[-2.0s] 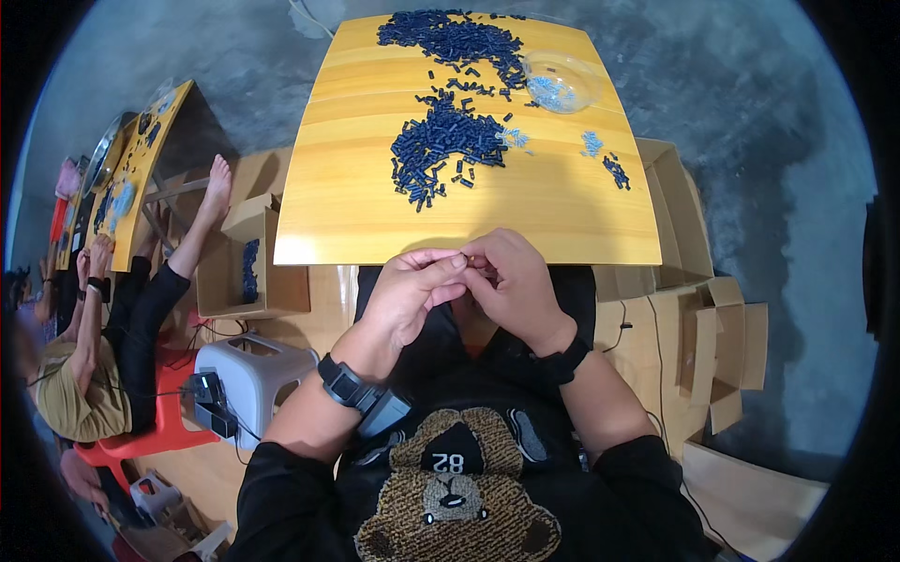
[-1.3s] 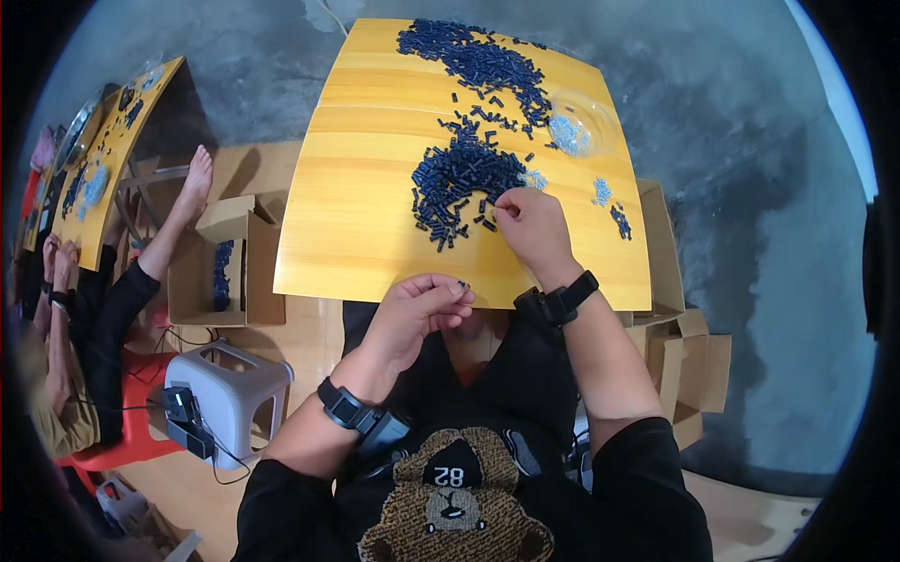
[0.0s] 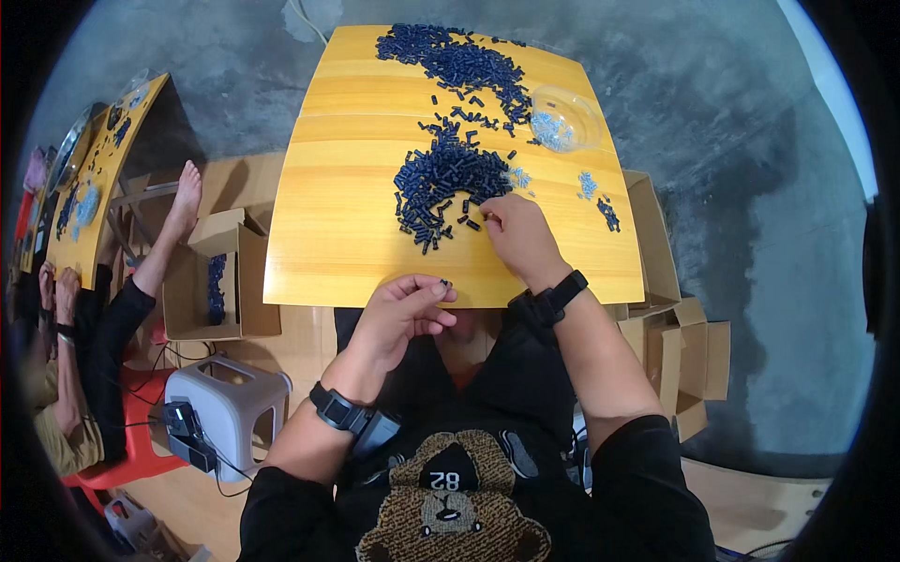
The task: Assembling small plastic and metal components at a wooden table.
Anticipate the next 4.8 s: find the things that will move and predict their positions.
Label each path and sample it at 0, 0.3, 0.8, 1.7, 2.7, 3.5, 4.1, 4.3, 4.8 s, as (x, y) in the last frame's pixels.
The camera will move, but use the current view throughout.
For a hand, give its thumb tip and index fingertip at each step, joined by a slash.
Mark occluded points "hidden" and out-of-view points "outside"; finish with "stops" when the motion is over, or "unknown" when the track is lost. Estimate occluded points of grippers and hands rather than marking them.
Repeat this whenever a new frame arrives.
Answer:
dark blue plastic housing with insert: (446, 284) (446, 284) (448, 285) (452, 286) (487, 317) (488, 325) stops
dark blue plastic cap: (484, 215) (488, 220) (498, 220) (482, 280) (504, 315) (499, 326) (496, 325) stops
left hand: (436, 286)/(442, 285) (436, 287)/(440, 287) (438, 288)/(443, 289) (445, 291)/(450, 288) (479, 326)/(483, 316) stops
right hand: (493, 217)/(488, 208) (497, 219)/(493, 214) (510, 220)/(505, 215) (492, 284)/(488, 277) (516, 312)/(513, 304) (515, 323)/(512, 319) (511, 322)/(509, 321) (504, 320)/(502, 318) (502, 321)/(498, 324)

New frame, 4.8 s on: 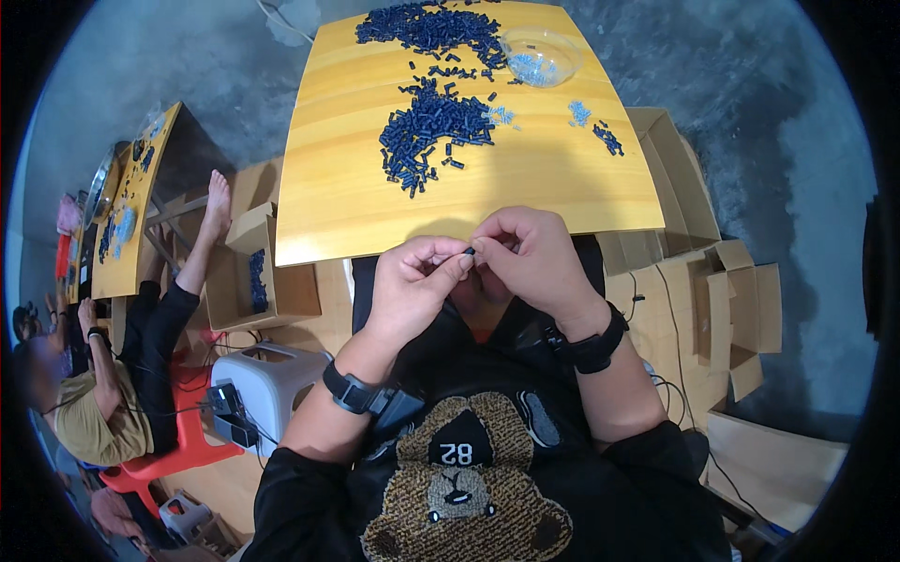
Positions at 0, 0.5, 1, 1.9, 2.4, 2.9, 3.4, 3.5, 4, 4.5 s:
dark blue plastic housing with insert: (467, 253) (460, 236) (462, 239) (467, 248) (459, 258) (461, 262) (459, 255) (462, 260) hidden hidden
dark blue plastic cap: (471, 250) (463, 228) (463, 230) (465, 240) (459, 246) (459, 254) (457, 249) (460, 255) hidden hidden
left hand: (468, 260)/(470, 251) (455, 242)/(461, 238) (447, 235)/(461, 237) (458, 247)/(468, 245) (443, 245)/(462, 252) (457, 262)/(468, 258) (458, 262)/(469, 260) (459, 264)/(471, 261) (459, 266)/(469, 263) (465, 269)/(471, 274)
right hand: (481, 244)/(480, 250) (481, 247)/(477, 215) (471, 254)/(470, 218) (472, 263)/(467, 232) (467, 271)/(465, 238) (470, 280)/(469, 256) (467, 280)/(468, 258) (467, 282)/(468, 259) (466, 287)/(469, 269) (473, 288)/(473, 261)

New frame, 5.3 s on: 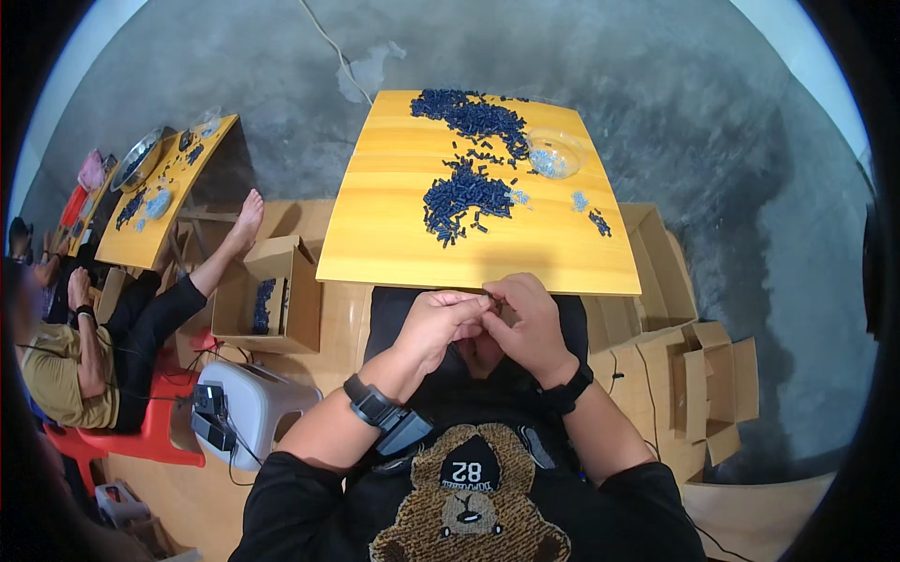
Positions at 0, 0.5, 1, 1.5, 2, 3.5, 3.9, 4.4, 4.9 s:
left hand: (484, 298)/(490, 301) (487, 301)/(494, 302) (484, 305)/(488, 308) (485, 303)/(495, 305) (487, 301)/(496, 302) (409, 304)/(422, 311) (245, 275)/(261, 276) (430, 249)/(433, 247) (430, 251)/(434, 246)
right hand: (490, 313)/(494, 288) (493, 314)/(495, 298) (495, 313)/(501, 297) (494, 310)/(501, 300) (494, 307)/(500, 298) (491, 313)/(495, 297) (492, 310)/(493, 306) (490, 313)/(487, 307) (500, 241)/(504, 242)

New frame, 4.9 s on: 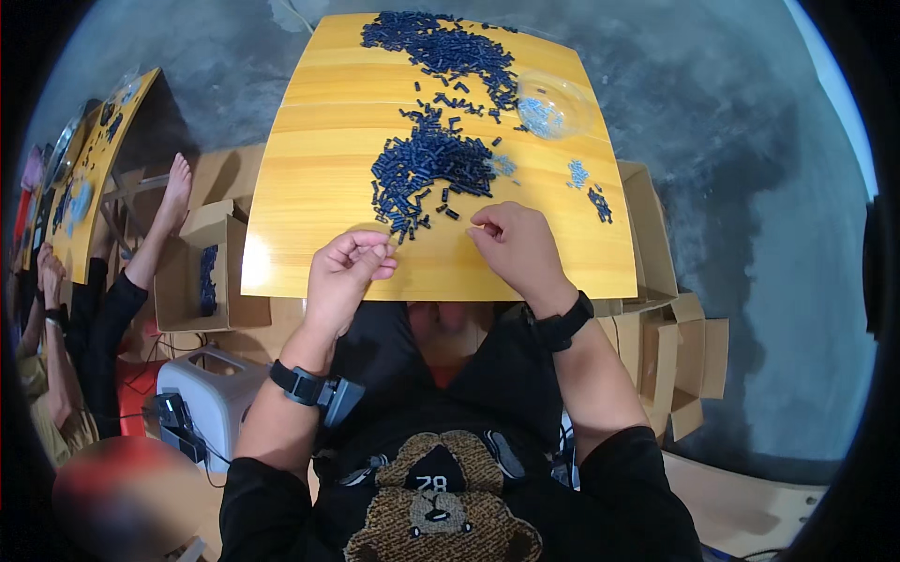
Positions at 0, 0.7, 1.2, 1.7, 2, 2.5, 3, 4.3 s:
dark blue plastic housing: (451, 214) (453, 215) (421, 256) (426, 276) (431, 290) (431, 301) stops
left hand: (382, 248)/(387, 239) (385, 249)/(392, 239) (403, 259)/(408, 249) (414, 275)/(419, 265) (421, 288)/(426, 267) (402, 278)/(421, 274) (422, 293)/(433, 287) (430, 299)/(429, 291)
right hand: (477, 233)/(482, 232) (464, 218)/(467, 217) (427, 262)/(433, 256) (433, 286)/(433, 270) (441, 300)/(433, 280) (441, 311)/(438, 290) (447, 313)/(448, 295) (452, 308)/(450, 297)

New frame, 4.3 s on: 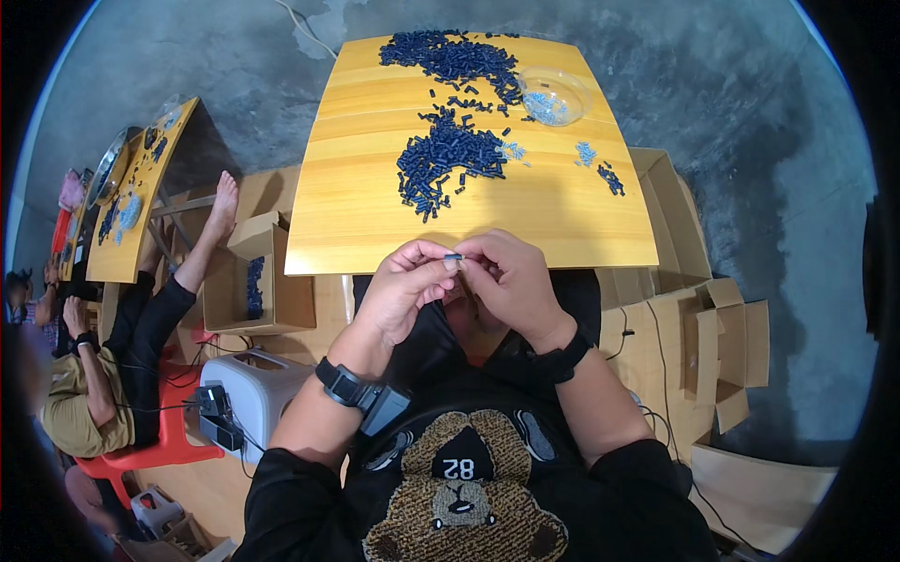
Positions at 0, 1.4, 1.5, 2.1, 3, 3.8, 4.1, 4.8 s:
dark blue plastic housing: (453, 257) (455, 247) (454, 244) (403, 210) (408, 206) (406, 208) (401, 207) (400, 204)
left hand: (448, 260)/(448, 255) (446, 247)/(451, 244) (445, 245)/(451, 243) (398, 213)/(402, 207) (405, 212)/(408, 205) (403, 213)/(406, 206) (399, 212)/(402, 204) (397, 208)/(400, 201)
right hand: (468, 265)/(465, 256) (465, 261)/(466, 244) (465, 260)/(466, 243) (548, 175)/(547, 174) (538, 163)/(537, 163) (533, 137)/(532, 140) (531, 140)/(526, 144) (538, 142)/(538, 144)

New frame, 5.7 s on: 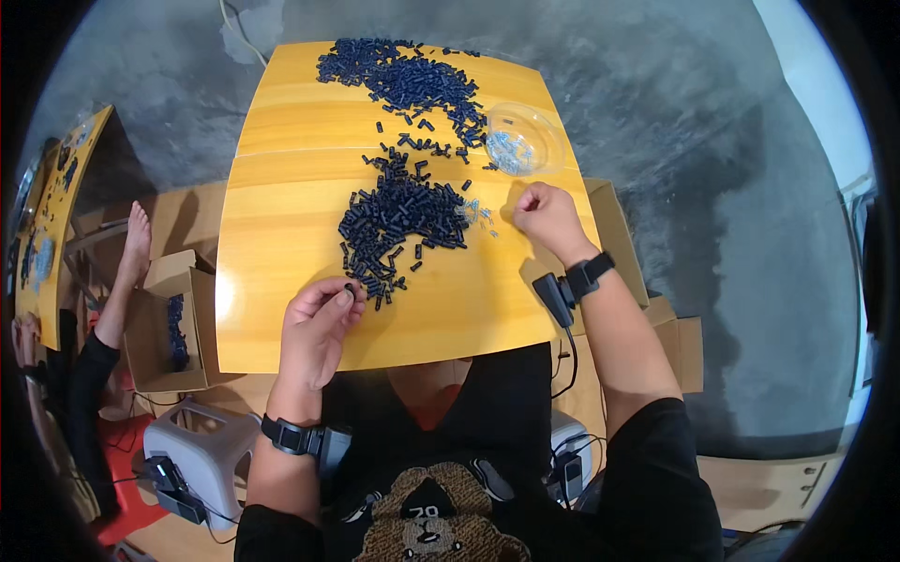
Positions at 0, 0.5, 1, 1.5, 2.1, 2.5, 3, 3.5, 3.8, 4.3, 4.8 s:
dark blue plastic housing: (349, 288) (381, 306) (449, 364) (449, 365) (442, 359) (431, 359) (427, 358) (414, 349) (400, 346) stops
tiny light blue insert: hidden (491, 318) (454, 360) (453, 365) (443, 358) hidden hidden hidden (403, 345) stops
dark blue plastic cap: (416, 266) (416, 266) (416, 266) (416, 266) (416, 266) (416, 266) (416, 266) (416, 266) (416, 266) (416, 264) (435, 286)
left hand: (344, 294)/(351, 283) (371, 314)/(377, 305) (443, 376)/(445, 364) (444, 374)/(446, 364) (439, 365)/(440, 356) (422, 358)/(428, 352) (421, 358)/(426, 354) (405, 354)/(411, 350) (391, 349)/(397, 346) stops
right hand: (515, 216)/(519, 214) (501, 325)/(493, 320) (465, 360)/(455, 352) (462, 364)/(453, 357) (452, 362)/(445, 355) (439, 384)/(437, 354) (437, 375)/(438, 358) (434, 369)/(432, 352) (446, 289)/(447, 287) (428, 264)/(426, 266) (442, 286)/(440, 280)

